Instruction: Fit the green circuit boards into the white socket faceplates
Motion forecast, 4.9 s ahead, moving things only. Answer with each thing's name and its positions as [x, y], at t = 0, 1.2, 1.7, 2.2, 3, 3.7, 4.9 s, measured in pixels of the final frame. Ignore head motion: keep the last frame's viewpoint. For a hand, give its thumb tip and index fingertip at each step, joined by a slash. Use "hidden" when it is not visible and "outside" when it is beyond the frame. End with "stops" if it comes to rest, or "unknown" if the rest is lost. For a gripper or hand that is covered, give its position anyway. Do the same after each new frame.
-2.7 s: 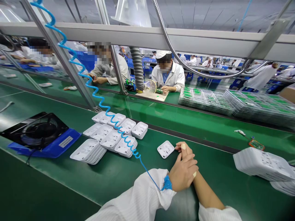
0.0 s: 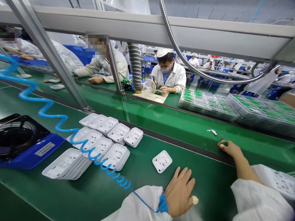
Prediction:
green circuit board with orange rim: hidden [189, 207] [188, 214] [171, 139] [157, 130] stops
white socket faceplate: [162, 161] [162, 161] [162, 161] [162, 161] [162, 161] [172, 173] [152, 154]
left hand: [197, 199]/[196, 180] [179, 169]/[179, 171] [178, 171]/[179, 171] [186, 182]/[188, 175] [183, 178]/[185, 174] [174, 175]/[176, 159] [159, 159]/[159, 149]

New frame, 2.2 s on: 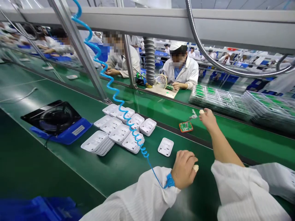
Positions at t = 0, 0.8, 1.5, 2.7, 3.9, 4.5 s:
green circuit board with orange rim: [186, 127] [175, 118] [175, 118] [175, 118] [190, 179] [200, 180]
white socket faceplate: [165, 147] [165, 147] [184, 156] [165, 142] [160, 143] [164, 144]
left hand: [196, 168]/[199, 162] [193, 165]/[195, 162] [185, 162]/[187, 148] [170, 147]/[170, 138] [175, 149]/[176, 145] [189, 162]/[188, 161]
right hand: [200, 113]/[200, 112] [189, 151]/[185, 148] [188, 150]/[185, 149] [162, 116]/[164, 110] [192, 151]/[190, 151] [189, 148]/[187, 147]

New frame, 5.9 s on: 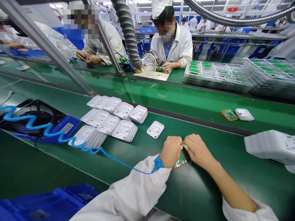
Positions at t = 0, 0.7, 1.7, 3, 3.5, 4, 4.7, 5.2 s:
green circuit board with orange rim: [179, 160] [172, 156] [177, 157] [178, 146] [175, 147] [172, 148] [195, 118] [152, 94]
white socket faceplate: [155, 130] [156, 130] [169, 143] [167, 143] [165, 144] [164, 143] [190, 103] [162, 87]
left hand: [180, 145]/[181, 147] [150, 127]/[152, 125] [170, 136]/[171, 134] [169, 135]/[172, 134] [169, 135]/[172, 134] [169, 134]/[172, 130] [166, 129]/[168, 127] [170, 135]/[173, 132]
right hand: [186, 144]/[184, 147] [173, 135]/[175, 135] [177, 138]/[175, 134] [174, 139]/[174, 140] [174, 140]/[173, 142] [185, 135]/[183, 132] [200, 104]/[201, 107] [170, 138]/[167, 137]

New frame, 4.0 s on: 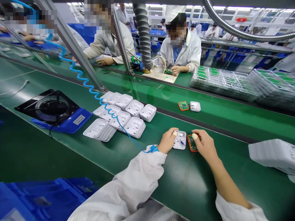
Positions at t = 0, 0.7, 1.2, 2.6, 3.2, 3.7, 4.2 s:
green circuit board with orange rim: [193, 143] [207, 120] [176, 94] stops
white socket faceplate: [180, 140] [202, 106] [184, 89] stops
left hand: [176, 134]/[179, 131] [174, 129]/[175, 128] [178, 135]/[180, 133] [179, 139]/[180, 134] [180, 141]/[181, 136] [179, 140]/[180, 135] [177, 137]/[178, 133]
right hand: [193, 136]/[190, 133] [208, 108]/[208, 111] [177, 138]/[174, 137] [191, 132]/[188, 126] [193, 112]/[193, 104] [189, 110]/[190, 102] [188, 115]/[187, 105]

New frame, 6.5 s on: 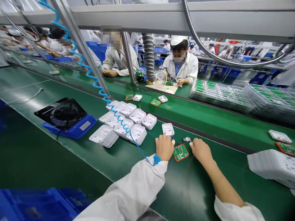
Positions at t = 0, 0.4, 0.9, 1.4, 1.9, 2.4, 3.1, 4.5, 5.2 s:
green circuit board with orange rim: [181, 153] [188, 155] [188, 173] [188, 166] [186, 165] [187, 165] [182, 167] hidden [204, 152]
white socket faceplate: [168, 129] [168, 129] [168, 129] [168, 129] [168, 129] [168, 129] [169, 133] [183, 151] [185, 152]
left hand: [173, 141]/[171, 141] [182, 159]/[183, 155] [187, 152]/[183, 151] [182, 154]/[186, 152] [185, 155]/[187, 153] [183, 155]/[186, 155] [165, 131]/[166, 130] [181, 142]/[183, 142] [181, 144]/[184, 142]
right hand: [192, 143]/[194, 144] [198, 145]/[196, 147] [195, 146]/[191, 144] [195, 153]/[192, 154] [194, 153]/[190, 154] [191, 154]/[188, 156] [182, 153]/[180, 152] [185, 151]/[183, 150] [187, 151]/[184, 152]

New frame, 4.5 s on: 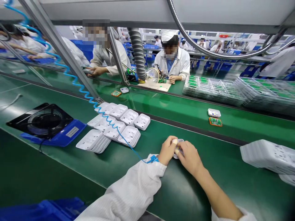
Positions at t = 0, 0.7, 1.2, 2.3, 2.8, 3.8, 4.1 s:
left hand: [175, 141]/[178, 140] [176, 142]/[179, 140] [175, 143]/[178, 140] [176, 143]/[179, 140] [176, 142]/[179, 140] [176, 144]/[180, 139] [178, 145]/[184, 141]
right hand: [179, 149]/[178, 148] [182, 149]/[180, 150] [181, 150]/[178, 151] [182, 149]/[179, 150] [182, 149]/[179, 150] [183, 152]/[183, 153] [184, 154]/[182, 147]

